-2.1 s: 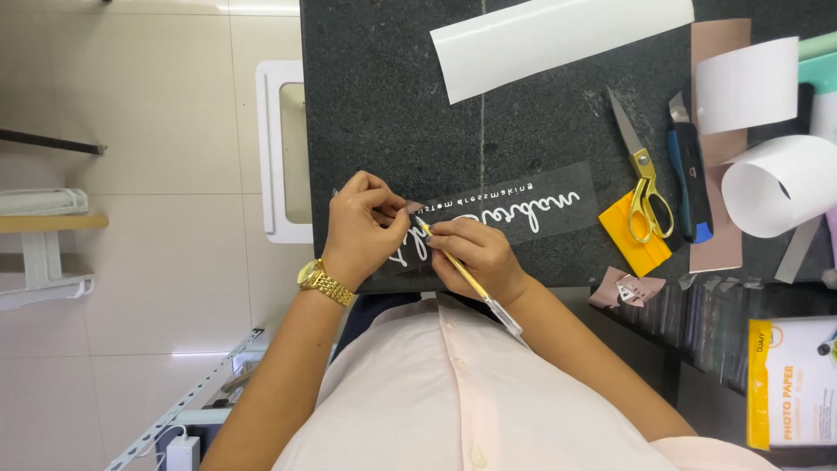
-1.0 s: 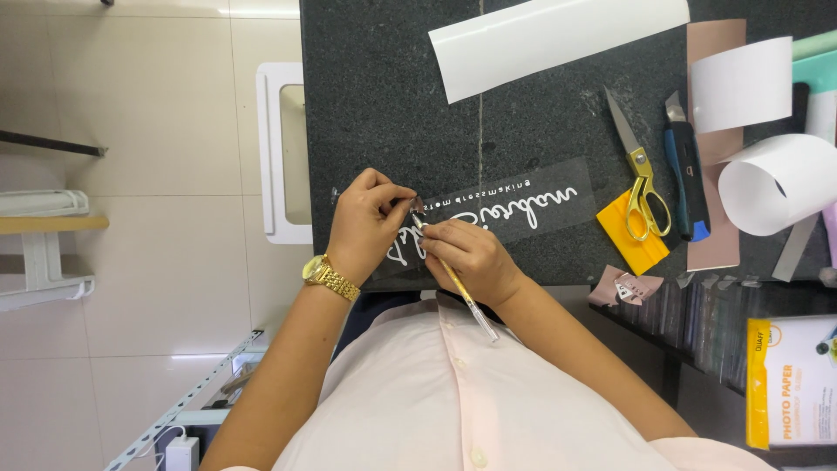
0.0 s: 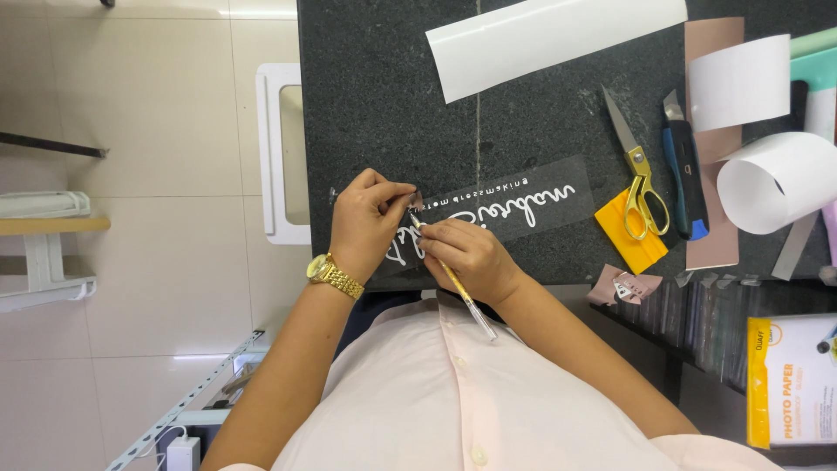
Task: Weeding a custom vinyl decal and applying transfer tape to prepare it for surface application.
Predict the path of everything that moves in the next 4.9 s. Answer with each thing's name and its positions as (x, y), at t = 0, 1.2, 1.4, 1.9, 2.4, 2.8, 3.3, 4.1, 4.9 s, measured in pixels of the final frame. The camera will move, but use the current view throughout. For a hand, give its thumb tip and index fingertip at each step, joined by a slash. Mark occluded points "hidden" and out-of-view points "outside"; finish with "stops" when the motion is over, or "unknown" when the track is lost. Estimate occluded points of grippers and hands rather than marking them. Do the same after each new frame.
clear transfer tape with vinyl lettering: (471, 216) (456, 241) (453, 240) (459, 246) (456, 220) (462, 212) (478, 214) (503, 200) (493, 139)
yellow weeding pen: (455, 279) (454, 199) (467, 187) (738, 203) (787, 305) (675, 312) (526, 160) (559, 186) (569, 164)
small rose-gold vinyl scrap: (416, 200) (418, 194) (427, 184) (672, 173) (716, 264) (640, 283) hidden hidden hidden
left hand: (405, 196)/(411, 188) (407, 192)/(411, 185) (395, 187)/(407, 176) (388, 214)/(414, 180) (406, 151)/(442, 127) (421, 137)/(468, 109) (441, 149)/(493, 126) (496, 165)/(534, 177) (610, 300)/(617, 286)
right hand: (425, 242)/(417, 244) (421, 195)/(426, 183) (433, 176)/(440, 166) (666, 170)/(716, 152) (723, 268)/(767, 258) (649, 283)/(677, 279) (485, 154)/(487, 133) (505, 173)/(526, 167) (569, 170)/(533, 156)

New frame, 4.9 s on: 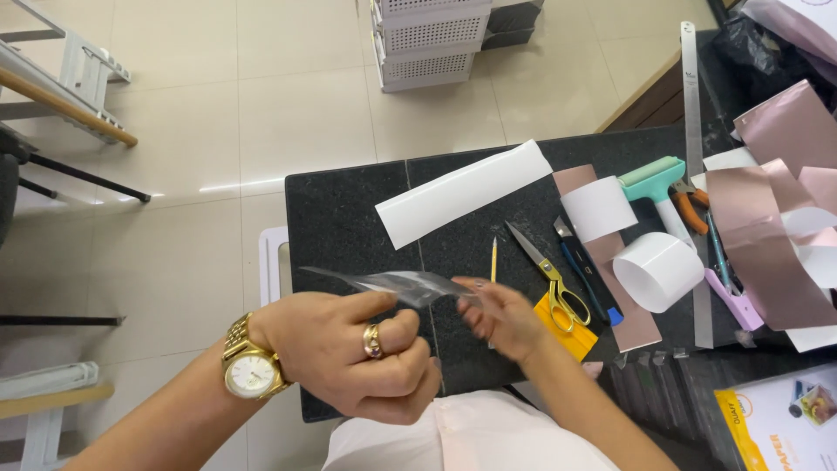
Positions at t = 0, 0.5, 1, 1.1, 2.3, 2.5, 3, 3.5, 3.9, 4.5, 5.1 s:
clear transfer tape with vinyl lettering: (399, 284) (449, 189) (450, 189) (450, 190) (451, 191) (451, 191) (453, 188) (455, 187) (457, 185) (466, 189) (466, 184)
left hand: (428, 376)/(428, 366) (390, 283)/(392, 275) (418, 280)/(413, 265) (421, 277)/(417, 264) (417, 276)/(409, 272) (418, 276)/(409, 272) (418, 279)/(407, 274) (412, 230)/(415, 209) (416, 231)/(418, 195) (415, 238)/(401, 197) (409, 237)/(395, 181)
right hand: (479, 289)/(455, 282) (535, 154)/(534, 106) (521, 162)/(516, 143) (520, 162)/(518, 145) (519, 164)/(514, 151) (517, 163)/(513, 151) (520, 163)/(513, 150) (522, 164)/(514, 152) (522, 164)/(513, 152) (523, 159)/(521, 155) (526, 155)/(522, 148)

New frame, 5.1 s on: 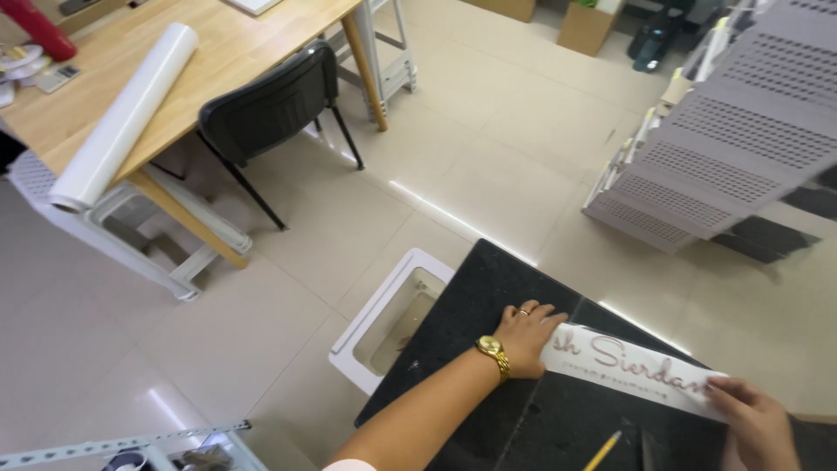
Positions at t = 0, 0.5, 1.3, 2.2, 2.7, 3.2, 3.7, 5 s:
clear transfer tape with vinyl lettering: (625, 366) (619, 362) (611, 347) (615, 349) (612, 352) (611, 351) (608, 354) (549, 359)
yellow weeding pen: (602, 453) (602, 453) (602, 453) (602, 453) (602, 453) (602, 453) (602, 453) (579, 465)
white backing paper strip: (625, 368) (618, 364) (604, 349) (609, 353) (608, 354) (608, 352) (607, 354) (548, 358)
left hand: (540, 368)/(566, 315) (546, 368)/(573, 319) (524, 328)/(523, 339) (539, 330)/(535, 334) (535, 334)/(525, 337) (533, 335)/(525, 337) (529, 336)/(522, 339) (462, 371)/(469, 357)
right hand: (709, 389)/(709, 379) (691, 378)/(695, 367) (711, 384)/(706, 366) (709, 378)/(715, 361) (699, 383)/(712, 360) (696, 384)/(714, 370) (697, 389)/(711, 373) outside/(575, 460)

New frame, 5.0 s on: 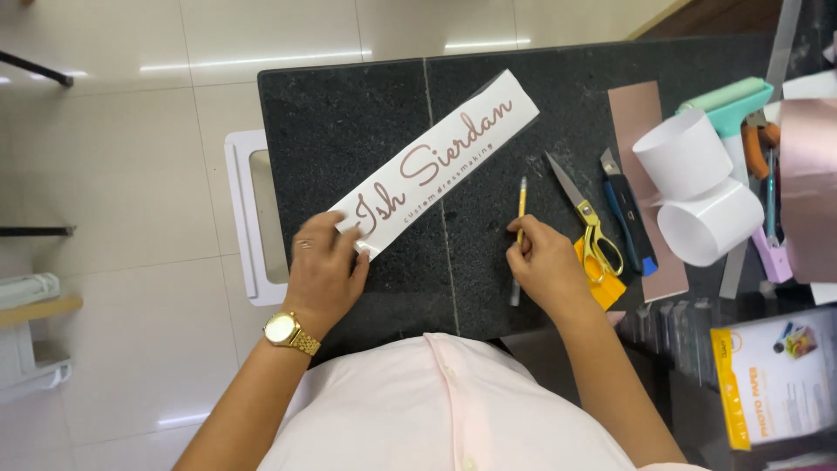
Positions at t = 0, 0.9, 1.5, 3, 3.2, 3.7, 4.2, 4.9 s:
clear transfer tape with vinyl lettering: (434, 165) (428, 154) (421, 146) stops
yellow weeding pen: (519, 239) (455, 227) (471, 271) (448, 261) stops
white backing paper strip: (433, 165) (428, 154) (421, 146) stops
left hand: (362, 250)/(358, 233) (393, 242)/(404, 229) (392, 221)/(402, 207) (400, 219)/(402, 204) (403, 218)/(403, 203) (402, 217)/(403, 203) (405, 219)/(403, 202) (398, 216)/(404, 199)
right hand: (518, 247)/(511, 233) (440, 217)/(442, 216) (440, 234)/(431, 230) (417, 226)/(419, 226) stops

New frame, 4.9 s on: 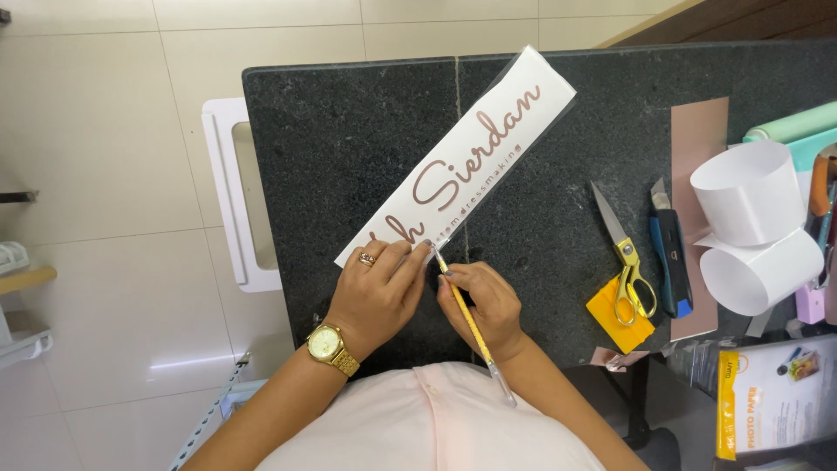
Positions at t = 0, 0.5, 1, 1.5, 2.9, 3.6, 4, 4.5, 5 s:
yellow weeding pen: (473, 326) (479, 326) (479, 325) (479, 324) (494, 316) stops
right hand: (440, 276)/(443, 279) (441, 275)/(446, 279) (441, 276)/(445, 276) (442, 275)/(445, 278) (451, 267)/(456, 267) stops

